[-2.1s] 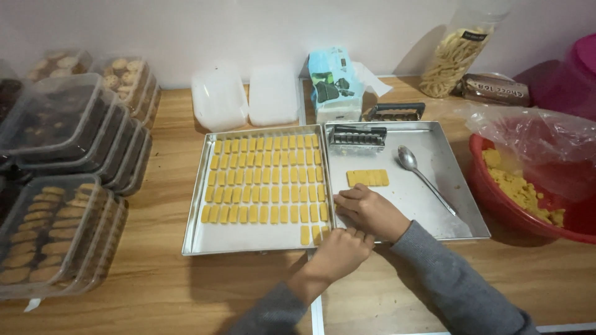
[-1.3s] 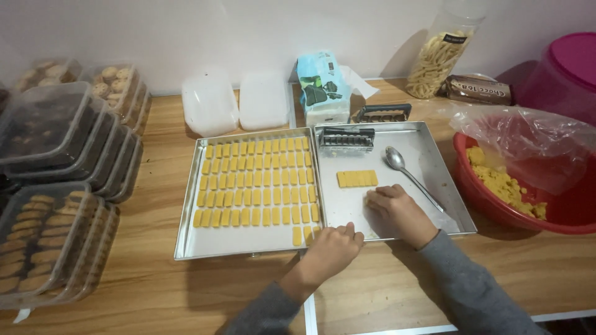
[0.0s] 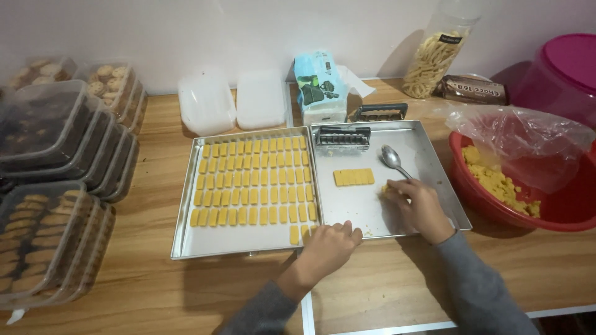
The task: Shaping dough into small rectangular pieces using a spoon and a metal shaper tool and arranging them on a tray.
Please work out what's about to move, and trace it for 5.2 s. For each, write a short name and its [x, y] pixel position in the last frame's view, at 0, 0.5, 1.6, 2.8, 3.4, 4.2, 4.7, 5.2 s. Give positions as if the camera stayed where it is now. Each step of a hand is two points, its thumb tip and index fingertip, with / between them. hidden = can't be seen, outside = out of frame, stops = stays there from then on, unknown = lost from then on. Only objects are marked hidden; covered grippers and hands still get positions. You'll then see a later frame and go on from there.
metal spoon: [406, 174] [406, 174] [417, 159] [403, 185] [407, 184] stops
left hand: [341, 236]/[348, 239] [353, 237]/[348, 239] stops
right hand: [387, 194]/[386, 183] [421, 180]/[418, 166] [414, 160]/[415, 159] [397, 181]/[394, 182] [400, 179]/[398, 179] [406, 178]/[401, 179] stops

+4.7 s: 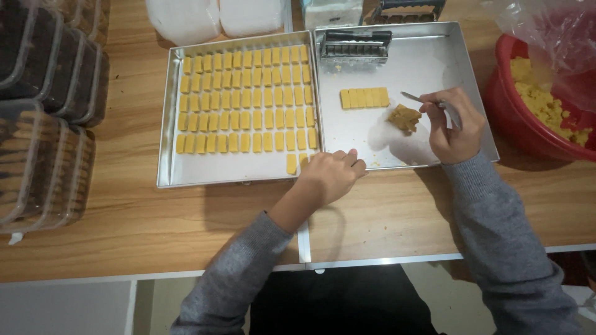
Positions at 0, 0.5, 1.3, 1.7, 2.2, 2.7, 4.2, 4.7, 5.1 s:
metal spoon: [434, 103] [432, 101] [423, 129] [407, 134] [398, 143] [399, 141] [398, 140] [399, 133] [398, 122]
lump of yellow dough scraps: [404, 119] [404, 119] [405, 115] [414, 112] stops
small rectangular dough piece: [385, 97] [385, 97] [385, 97] [385, 97] [385, 97] [385, 97] [383, 93] [383, 93] [383, 84]
right hand: [428, 99]/[424, 99] [431, 98]/[427, 98] [415, 125]/[411, 119] [399, 134]/[395, 132] [391, 146]/[389, 140] [392, 146]/[389, 139] [390, 150]/[386, 139] [392, 141]/[387, 131] [394, 138]/[390, 112]

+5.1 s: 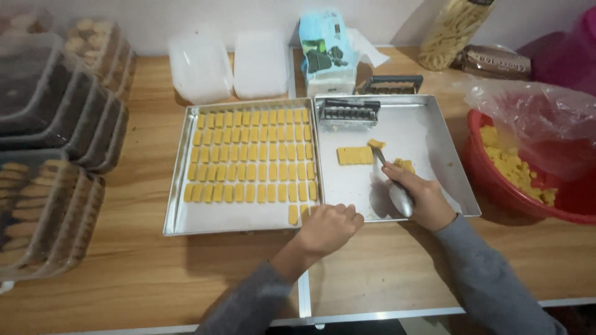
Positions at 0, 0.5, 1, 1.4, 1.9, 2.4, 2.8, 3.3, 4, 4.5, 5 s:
metal spoon: [391, 179] [394, 183] [369, 217] [386, 207] [380, 219] [378, 221] [376, 217] [352, 225] [359, 226] [393, 194] [407, 193]
small rectangular dough piece: [376, 144] [379, 140] [339, 173] [327, 170] [343, 179] [345, 184] [335, 171] [331, 178] [333, 178] [335, 184] [343, 182]
left hand: [354, 221]/[353, 222] [363, 224]/[354, 224] [342, 179]/[341, 159] [337, 173]/[334, 171] [348, 183]/[348, 181] [350, 185]/[351, 189] [337, 173]/[340, 160] [323, 170]/[331, 165] [328, 170]/[336, 165] [334, 173]/[339, 165] [351, 185]/[358, 188]
right hand: [388, 193]/[384, 170] [389, 196]/[382, 176] [375, 231]/[364, 221] [386, 218]/[383, 207] [389, 239]/[378, 219] [389, 228]/[377, 221] [373, 232]/[371, 219] [350, 243]/[347, 230] [359, 241]/[358, 235] [395, 220]/[398, 210] [425, 207]/[423, 204]

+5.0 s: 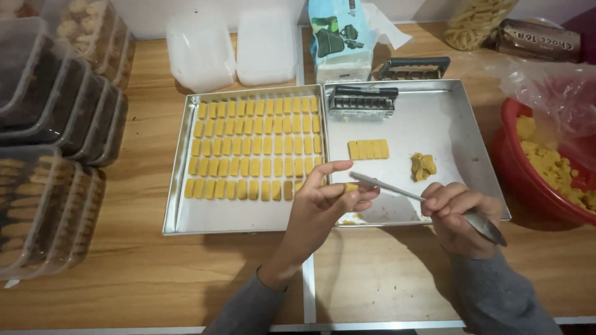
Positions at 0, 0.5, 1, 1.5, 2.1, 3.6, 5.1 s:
metal spoon: [426, 201] [427, 202] [417, 203] [388, 221] [373, 233] [368, 233] [411, 200]
left hand: [360, 193]/[368, 196] [358, 193]/[369, 192] [354, 190]/[366, 195] [331, 176]/[340, 158] [324, 172]/[338, 161] [331, 177]/[341, 155] [360, 198]/[321, 145]
right hand: [446, 218]/[444, 215] [448, 218]/[446, 215] [434, 216]/[433, 215] [388, 239]/[389, 239] [372, 258]/[379, 263] [361, 256]/[368, 260] [442, 222]/[426, 211]

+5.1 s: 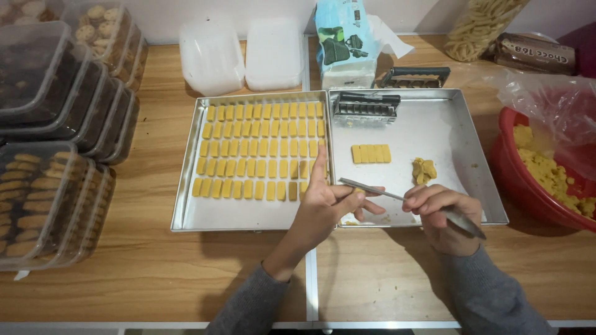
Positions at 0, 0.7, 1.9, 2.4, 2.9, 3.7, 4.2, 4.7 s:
metal spoon: [412, 202] [407, 199] [378, 226] [379, 226] [381, 225] [402, 198] stops
small rectangular dough piece: [358, 192] [350, 194] [346, 187] [342, 186] [344, 183] [322, 176] [306, 198] [292, 218]
left hand: [363, 198]/[327, 148] [347, 181]/[328, 150] [345, 177]/[328, 146] [333, 173]/[333, 148] [348, 180]/[337, 150] [330, 182]/[331, 174] [296, 205]/[295, 199] [278, 202]/[290, 213]
right hand: [442, 222]/[426, 213] [423, 226]/[410, 220] [380, 250]/[382, 248] [380, 250]/[380, 246] [386, 248]/[382, 242] [417, 222]/[406, 214] [412, 219]/[404, 211] [412, 218]/[404, 212]

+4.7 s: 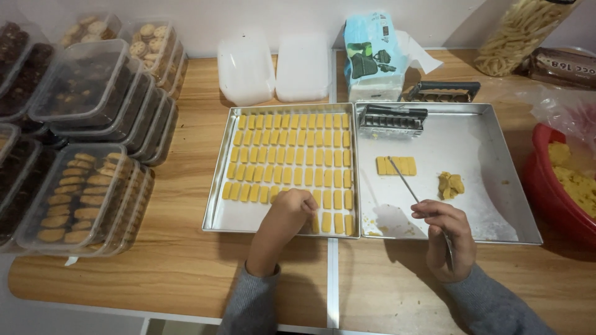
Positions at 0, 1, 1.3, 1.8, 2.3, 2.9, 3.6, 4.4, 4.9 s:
metal spoon: [423, 207] [431, 205] [434, 203] [441, 205] [434, 220] [431, 216] [432, 212] [427, 208] [424, 197]
left hand: [302, 206]/[314, 218] [298, 207]/[312, 211] [299, 202]/[311, 212] [306, 219]/[307, 215] [308, 216]/[309, 213] [399, 239]/[394, 222] [378, 232]/[386, 236] stops
right hand: [438, 228]/[429, 222] [446, 227]/[438, 220] [452, 224]/[442, 218] [443, 226]/[438, 214] [429, 232]/[428, 222] [420, 229]/[425, 219] [426, 218]/[426, 215] [406, 240]/[419, 213] [416, 230]/[420, 198]

